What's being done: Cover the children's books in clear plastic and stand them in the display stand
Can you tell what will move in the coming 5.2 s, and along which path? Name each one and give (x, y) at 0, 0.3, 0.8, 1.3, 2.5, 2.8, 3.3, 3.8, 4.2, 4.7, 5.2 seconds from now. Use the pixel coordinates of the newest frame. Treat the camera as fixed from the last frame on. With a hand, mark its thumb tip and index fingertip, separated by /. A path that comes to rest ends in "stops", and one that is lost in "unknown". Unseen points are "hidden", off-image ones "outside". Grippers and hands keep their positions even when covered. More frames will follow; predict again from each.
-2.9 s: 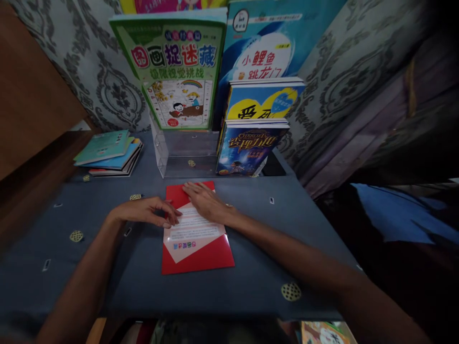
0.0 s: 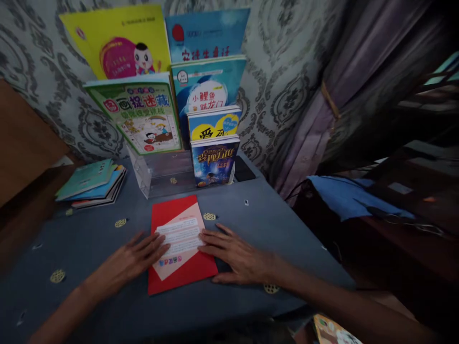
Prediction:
red picture puzzle book: (180, 242) (180, 240) (193, 215) (180, 201) (195, 212) (196, 210) (189, 202) (178, 224) (169, 234) (167, 233) (166, 228)
left hand: (146, 261)/(171, 247) (149, 251)/(162, 232) (161, 209)/(170, 209) (151, 194)/(163, 199) (173, 212)/(168, 197) (174, 211)/(168, 198) (167, 206)/(168, 194) (167, 204)/(173, 203) (162, 217)/(159, 204) (189, 227)/(189, 212) (199, 240)/(202, 225)
right hand: (212, 285)/(196, 251) (218, 288)/(198, 248) (207, 229)/(199, 214) (200, 207)/(200, 189) (200, 215)/(197, 200) (201, 217)/(199, 200) (200, 215)/(197, 207) (199, 214)/(194, 221) (202, 207)/(199, 205) stops

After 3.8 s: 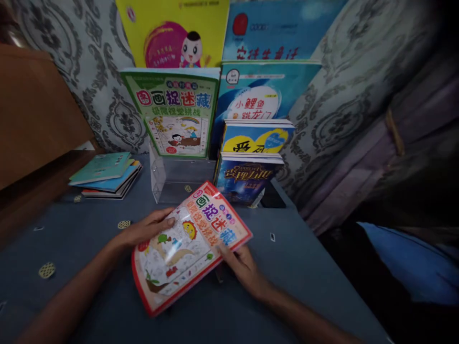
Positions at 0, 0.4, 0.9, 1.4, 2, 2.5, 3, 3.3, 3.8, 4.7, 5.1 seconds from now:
red picture puzzle book: (186, 247) (172, 252) (170, 250) (170, 245) (171, 251) (172, 261) (174, 262) (174, 262) (175, 261) (173, 253) (173, 254)
left hand: (179, 220)/(184, 217) (168, 230)/(168, 211) (198, 251)/(200, 230) (208, 272)/(214, 252) (180, 223)/(184, 216) (182, 224)/(180, 223) (182, 224)/(179, 223) (182, 224)/(179, 224) (181, 225)/(178, 225) (206, 271)/(200, 256) (204, 262)/(202, 257)
right hand: (217, 245)/(206, 247) (218, 231)/(213, 225) (221, 232)/(212, 227) (220, 233)/(211, 228) (220, 233)/(210, 228) (220, 233)/(211, 225) (219, 233)/(211, 225) (219, 233)/(210, 226) (218, 234)/(211, 226) (221, 232)/(212, 224) (221, 229)/(213, 223)

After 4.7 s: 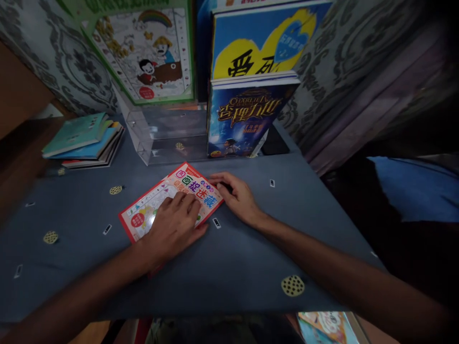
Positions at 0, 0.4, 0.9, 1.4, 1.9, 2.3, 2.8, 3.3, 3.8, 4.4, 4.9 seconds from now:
red picture puzzle book: (171, 210) (171, 211) (172, 211) (169, 216) (188, 206) stops
left hand: (205, 221)/(198, 210) (201, 214)/(200, 210) (200, 212)/(201, 211) (187, 200)/(187, 188) (182, 194)/(172, 185) (210, 237)/(211, 217) (207, 245)/(210, 235) (209, 247)/(210, 236) (213, 228)/(217, 215) (208, 184)/(213, 169) (213, 261)/(219, 236)
right hand: (217, 185)/(207, 179) (217, 182)/(209, 177) (220, 179)/(211, 175) (209, 199)/(203, 197) (208, 191)/(201, 177) (216, 182)/(207, 177) (214, 185)/(203, 187) (213, 186)/(205, 193) (217, 180)/(208, 178) (223, 174)/(215, 167) (211, 189)/(206, 179)

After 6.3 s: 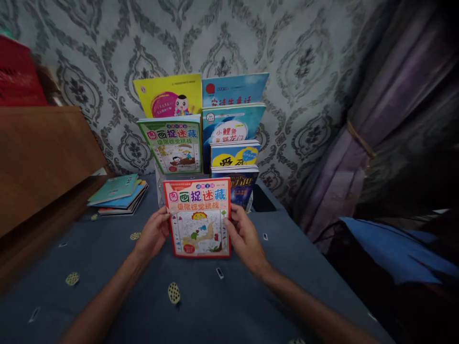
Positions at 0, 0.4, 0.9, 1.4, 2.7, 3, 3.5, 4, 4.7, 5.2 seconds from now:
red picture puzzle book: (199, 219) (200, 220) (196, 220) (199, 221) (172, 163) (157, 110) (168, 132) (173, 145) stops
left hand: (174, 215)/(177, 208) (180, 228)/(182, 215) (181, 231)/(180, 218) (181, 232)/(181, 218) (154, 178)/(156, 171) (143, 131)/(143, 123) (153, 149)/(153, 139) (154, 150)/(151, 144) (151, 138)/(157, 144) (152, 136)/(157, 144)
right hand: (223, 218)/(221, 207) (223, 232)/(221, 220) (223, 234)/(221, 219) (222, 234)/(222, 220) (201, 173)/(201, 179) (195, 118)/(188, 118) (197, 137)/(194, 140) (198, 134)/(193, 115) (198, 142)/(190, 120) (193, 149)/(183, 131)

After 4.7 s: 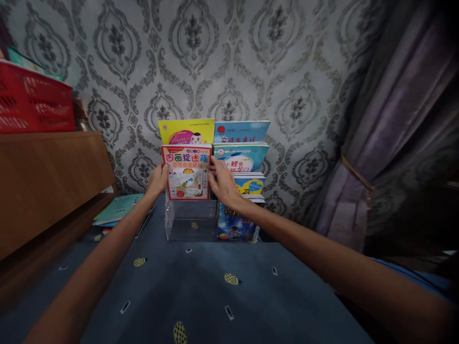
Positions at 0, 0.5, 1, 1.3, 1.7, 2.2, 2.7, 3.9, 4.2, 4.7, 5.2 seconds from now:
teal paperback book: (117, 208) (117, 208) (117, 208) (117, 208) (117, 208) (120, 208) (121, 207) (118, 225) (116, 250) (141, 318) (194, 331)
left hand: (166, 165)/(169, 170) (167, 163)/(169, 169) (170, 166)/(172, 169) (170, 166)/(172, 169) (170, 168)/(171, 172) (138, 207)/(131, 206) (131, 214)/(126, 213) (117, 242)/(128, 223) (105, 280)/(127, 254) outside/(159, 327) outside
right hand: (210, 173)/(204, 154) (205, 178)/(196, 162) (205, 176)/(197, 162) (206, 177)/(200, 162) (206, 181)/(199, 165) (205, 228)/(192, 215) (197, 286)/(186, 281) (198, 287)/(187, 287) (198, 287)/(187, 288) (196, 287)/(186, 281) (201, 284)/(193, 275)

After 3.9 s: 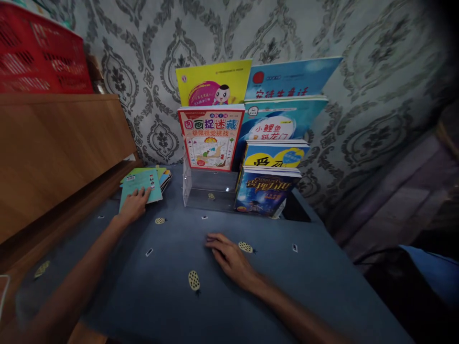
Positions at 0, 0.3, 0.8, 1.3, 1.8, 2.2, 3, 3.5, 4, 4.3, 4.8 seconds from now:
teal paperback book: (141, 189) (141, 209) (163, 264) (208, 282) (205, 282) (207, 281) (207, 281) (205, 280) (206, 277) (207, 277) (210, 280)
lime green book: (147, 171) (147, 171) (147, 171) (147, 171) (147, 171) (142, 176) (145, 178) stops
thin blue book: (152, 186) (152, 186) (152, 186) (152, 186) (152, 186) (154, 188) (139, 187) (131, 187) (131, 187) hidden hidden
left hand: (141, 203)/(150, 188) (133, 231)/(149, 214) (140, 300)/(178, 272) outside/(224, 298) (188, 224)/(187, 220) (157, 182)/(151, 181) unknown
right hand: (213, 249)/(203, 247) (213, 249)/(202, 247) (212, 248)/(202, 242) (216, 246)/(208, 239) (216, 246)/(207, 239) (217, 246)/(208, 239) (219, 245)/(209, 237) (215, 248)/(206, 241) (233, 247)/(223, 236) (233, 247)/(224, 238) (244, 242)/(232, 228)

